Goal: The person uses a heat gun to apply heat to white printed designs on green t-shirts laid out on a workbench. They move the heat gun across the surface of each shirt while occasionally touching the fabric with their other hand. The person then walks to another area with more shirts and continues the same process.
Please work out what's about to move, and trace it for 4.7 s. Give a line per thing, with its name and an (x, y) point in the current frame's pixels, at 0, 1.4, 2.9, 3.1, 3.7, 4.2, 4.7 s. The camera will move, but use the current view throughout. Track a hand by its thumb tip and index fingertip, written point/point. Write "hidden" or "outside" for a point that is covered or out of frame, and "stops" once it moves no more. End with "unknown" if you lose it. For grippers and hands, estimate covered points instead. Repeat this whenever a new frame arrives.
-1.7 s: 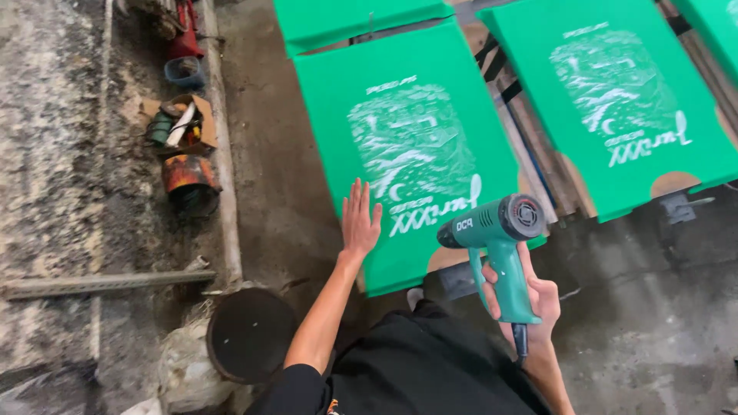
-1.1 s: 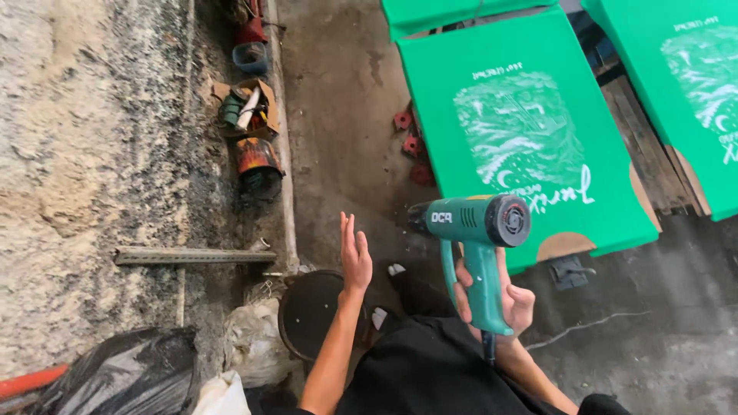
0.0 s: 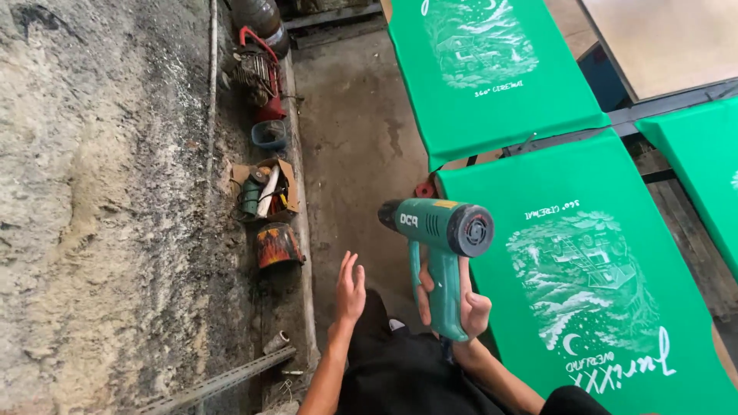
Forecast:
green corded heat gun: (441, 240) (411, 26) (528, 19) (522, 26) (488, 49) (494, 44) (511, 64)
left hand: (360, 268)/(357, 254) (354, 76)/(358, 73) (464, 72)/(473, 75) (471, 100)/(478, 111) (487, 85)/(504, 83) (501, 75)/(512, 72) (507, 56)/(517, 57)
right hand: (468, 294)/(446, 235) (400, 49)/(415, 33) (504, 35)/(536, 26) (489, 37)/(526, 40) (456, 41)/(494, 41) (453, 89)/(470, 103) (465, 66)/(481, 69)

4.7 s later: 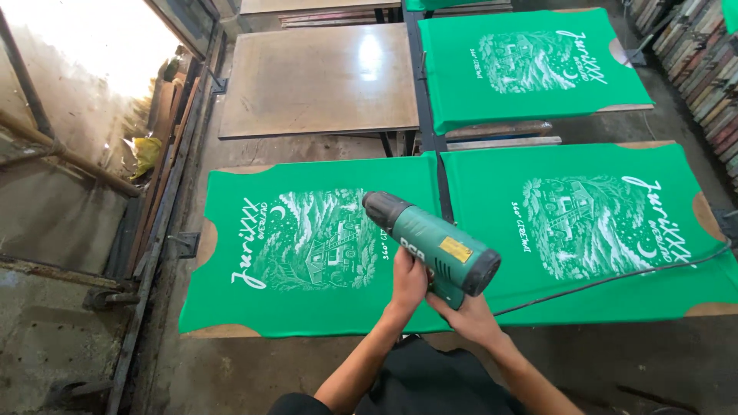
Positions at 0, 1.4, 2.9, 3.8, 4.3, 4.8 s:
green corded heat gun: (438, 250) (425, 242) (418, 245) (420, 245) (406, 244) (411, 222)
left hand: (427, 251)/(426, 240) (349, 283)/(331, 261) stops
right hand: (429, 298)/(427, 278) (453, 270)/(429, 262) (449, 274)/(426, 266) (449, 275)/(427, 264) (436, 266)/(415, 260) (438, 247)/(417, 241)

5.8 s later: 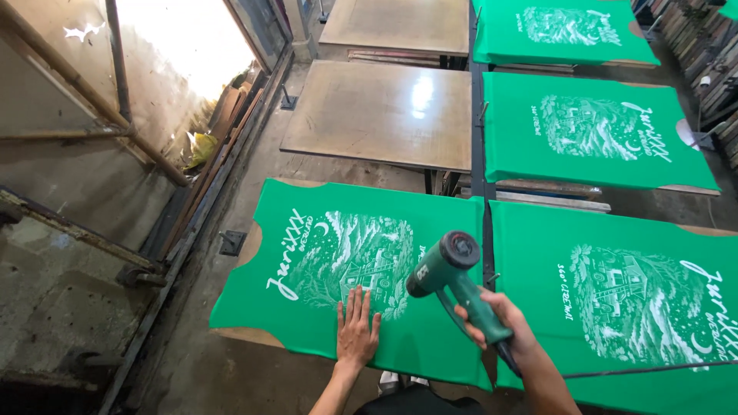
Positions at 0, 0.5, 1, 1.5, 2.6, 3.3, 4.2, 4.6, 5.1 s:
green corded heat gun: (451, 272) (457, 234) (457, 224) (454, 256) (457, 240) (449, 204) (431, 225) (429, 250) (423, 281)
left hand: (380, 316)/(368, 290) (379, 315)/(367, 290) (378, 315)/(366, 290) (378, 315)/(366, 290) (373, 314)/(363, 294) (375, 313)/(364, 292) (375, 313)/(362, 292) (372, 312)/(359, 291) (363, 314)/(351, 294)
right hand: (481, 297)/(457, 288) (478, 255)/(456, 247) (477, 245)/(460, 242) (482, 279)/(458, 269) (480, 260)/(457, 256) (473, 217)/(451, 219) (466, 236)/(439, 240) (466, 263)/(437, 265) (465, 293)/(434, 294)

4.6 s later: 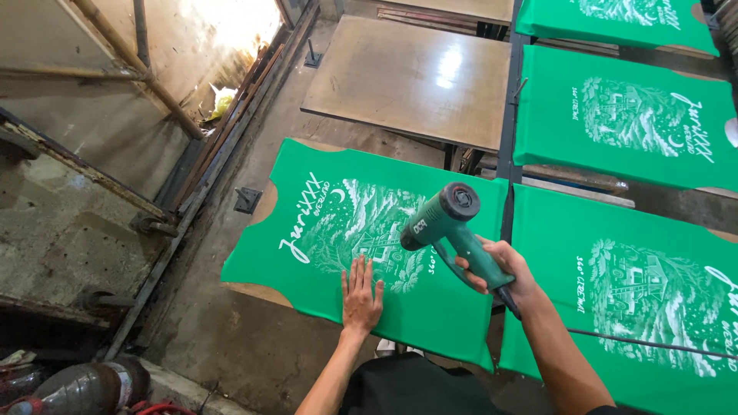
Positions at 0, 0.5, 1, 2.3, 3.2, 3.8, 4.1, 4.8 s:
green corded heat gun: (450, 226) (440, 257) (457, 207) (450, 226) (449, 244) (459, 198) (460, 187) (464, 227)
right hand: (488, 244)/(456, 243) (482, 274)/(449, 271) (488, 225)/(463, 224) (490, 246)/(456, 241) (484, 266)/(456, 262) (485, 218)/(464, 215) (487, 207)/(465, 204) (499, 266)/(468, 239)

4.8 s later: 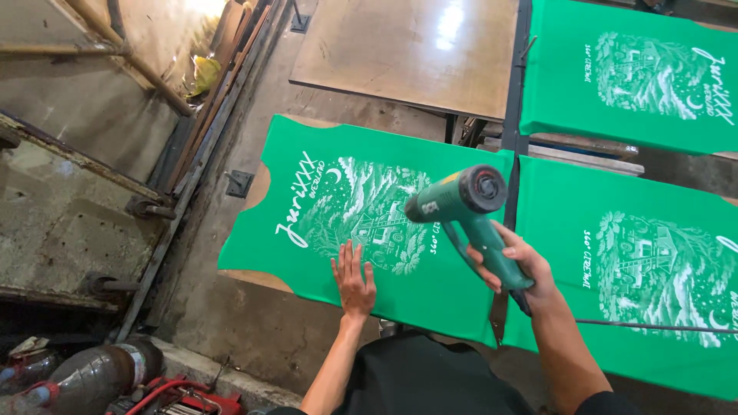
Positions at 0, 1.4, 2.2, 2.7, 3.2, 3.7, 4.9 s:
green corded heat gun: (468, 210) (466, 250) (445, 194) (436, 208) (419, 197) (400, 235) (421, 161)
left hand: (369, 263)/(361, 245) (358, 264)/(350, 245) (511, 343)/(525, 311) (492, 353)/(505, 354) (346, 257)/(341, 229) stops
right hand: (505, 252)/(472, 222) (506, 292)/(469, 268) (470, 240)/(446, 223) (459, 248)/(438, 235) (436, 229)/(420, 217) (413, 274)/(397, 260) (434, 196)/(422, 187)

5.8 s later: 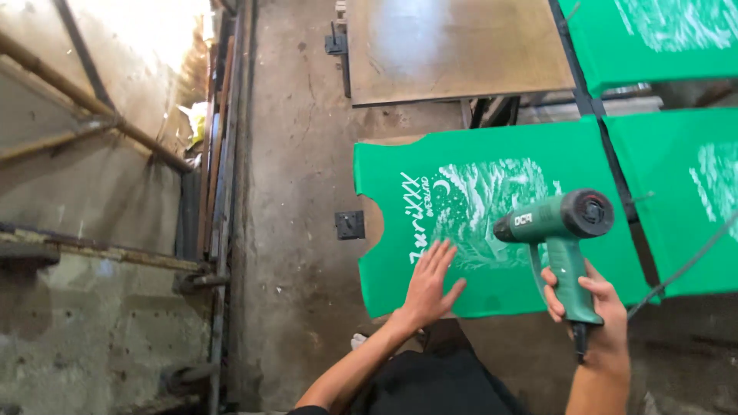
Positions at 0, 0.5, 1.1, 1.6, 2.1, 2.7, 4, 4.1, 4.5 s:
green corded heat gun: (559, 231) (504, 207) (426, 175) (487, 256) (407, 209) (406, 150) (409, 146) (414, 144) (415, 154)
left hand: (465, 280)/(457, 246) (467, 207)/(472, 165) (401, 147)/(414, 131) (416, 147)/(430, 135) (399, 157)/(420, 143) (401, 148)/(417, 139) (403, 144)/(422, 131) stops
right hand: (580, 279)/(556, 257) (527, 247)/(501, 231) (410, 217)/(413, 196) (437, 275)/(455, 259) (376, 233)/(372, 215) (378, 170)/(379, 161) (382, 159)/(385, 155) (387, 158)/(389, 153) (385, 166)/(390, 161)

